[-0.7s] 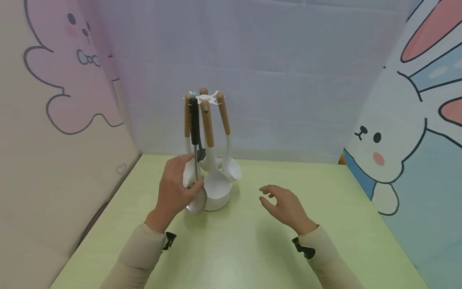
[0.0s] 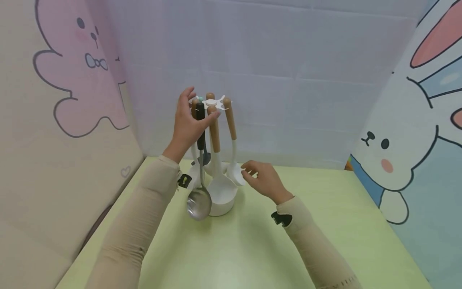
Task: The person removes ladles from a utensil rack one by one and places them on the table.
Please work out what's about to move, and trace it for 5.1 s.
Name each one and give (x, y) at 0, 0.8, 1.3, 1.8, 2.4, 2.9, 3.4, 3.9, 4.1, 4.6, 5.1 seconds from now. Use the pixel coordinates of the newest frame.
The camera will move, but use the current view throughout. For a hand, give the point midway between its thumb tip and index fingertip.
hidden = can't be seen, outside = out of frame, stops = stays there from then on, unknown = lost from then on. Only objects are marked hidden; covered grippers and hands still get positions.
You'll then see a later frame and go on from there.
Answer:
white utensil rack: (214, 159) (215, 159) (217, 161) (222, 168) (229, 180) (239, 190) (250, 200) (257, 204) stops
white ladle with wooden handle: (235, 144) (237, 145) (242, 149) (251, 158) (262, 175) (270, 192) (283, 210) (289, 221) (288, 221) (286, 218) (286, 214)
white serving spoon with wooden handle: (210, 96) (211, 97) (215, 99) (230, 147) (241, 158) (253, 171) (266, 184) (274, 191) stops
dark ladle with mint handle: (206, 154) (208, 151) (210, 151) (216, 166) (237, 175) (246, 182) (257, 186) (265, 190) stops
left hand: (205, 100) (208, 100) (210, 102) (217, 108) (226, 116) (236, 126) (251, 139) (261, 144) stops
right hand: (241, 170) (240, 152) (246, 153) (248, 151) (256, 165) (266, 179) (278, 197) (284, 207) (283, 207) (281, 203) (280, 200)

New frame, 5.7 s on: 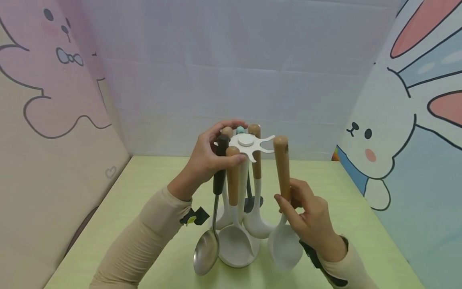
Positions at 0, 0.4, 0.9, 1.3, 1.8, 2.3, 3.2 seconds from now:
white ladle with wooden handle: (286, 206) (296, 200) (321, 193) (333, 192) (350, 188) (362, 191) (371, 207)
right hand: (279, 194) (290, 188) (314, 180) (329, 176) (348, 171) (359, 176) (368, 193)

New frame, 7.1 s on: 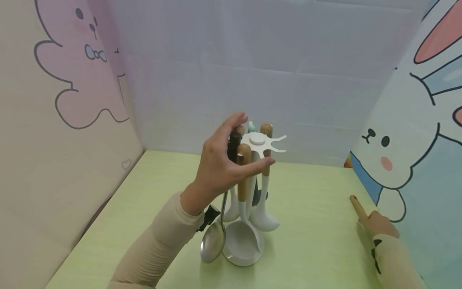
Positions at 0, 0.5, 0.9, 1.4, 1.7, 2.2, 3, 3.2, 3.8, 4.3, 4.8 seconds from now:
white ladle with wooden handle: (364, 218) (365, 220) (367, 222) (370, 228) stops
white serving spoon with wooden handle: (265, 182) (265, 182) (265, 182) (266, 186) (267, 190) (269, 196) (267, 198) (268, 198) (273, 194) (279, 195) (283, 197)
dark ladle with mint handle: (256, 181) (256, 181) (257, 179) (260, 177) (262, 178) (266, 179) (269, 181) stops
right hand: (362, 213) (352, 187) (327, 164) (296, 166) (280, 175) (268, 189) (264, 192) (264, 191) (270, 188) (275, 188) (278, 192)

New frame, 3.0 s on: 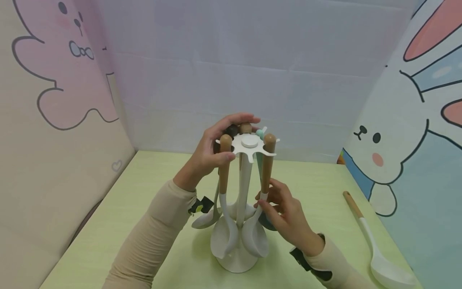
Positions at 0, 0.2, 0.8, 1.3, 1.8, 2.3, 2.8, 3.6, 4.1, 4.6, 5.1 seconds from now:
white serving spoon with wooden handle: (263, 197) (264, 197) (269, 194) (275, 194) (279, 197) (281, 199) (291, 202) (321, 201) (334, 202) (342, 205) (345, 210)
left hand: (245, 134) (245, 134) (247, 134) (248, 135) (248, 136) (247, 135) (244, 133) (240, 135) (238, 136) (235, 135) (241, 137)
right hand: (260, 192) (260, 191) (266, 188) (271, 188) (275, 191) (277, 194) (289, 198) (318, 197) (331, 198) (339, 201) (342, 205)

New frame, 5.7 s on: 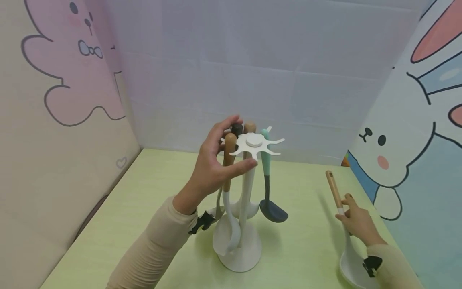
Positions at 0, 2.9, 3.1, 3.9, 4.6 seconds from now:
white utensil rack: (246, 197) (243, 198) (242, 198) (238, 196) (236, 197)
white serving spoon with wooden handle: (341, 212) hidden (335, 225) stops
left hand: (244, 136) (242, 135) (239, 135) (235, 132) (232, 132)

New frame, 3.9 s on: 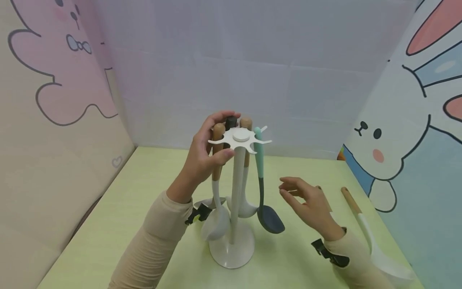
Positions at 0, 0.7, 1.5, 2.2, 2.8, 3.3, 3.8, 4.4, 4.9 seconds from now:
dark ladle with mint handle: (261, 183) (260, 184) (260, 184) (264, 180) (272, 178) (290, 177) (302, 178) (305, 187) (307, 194)
right hand: (280, 188) (257, 198) (257, 196) (259, 192) (267, 192) (284, 191) (296, 190) (301, 197) (304, 201)

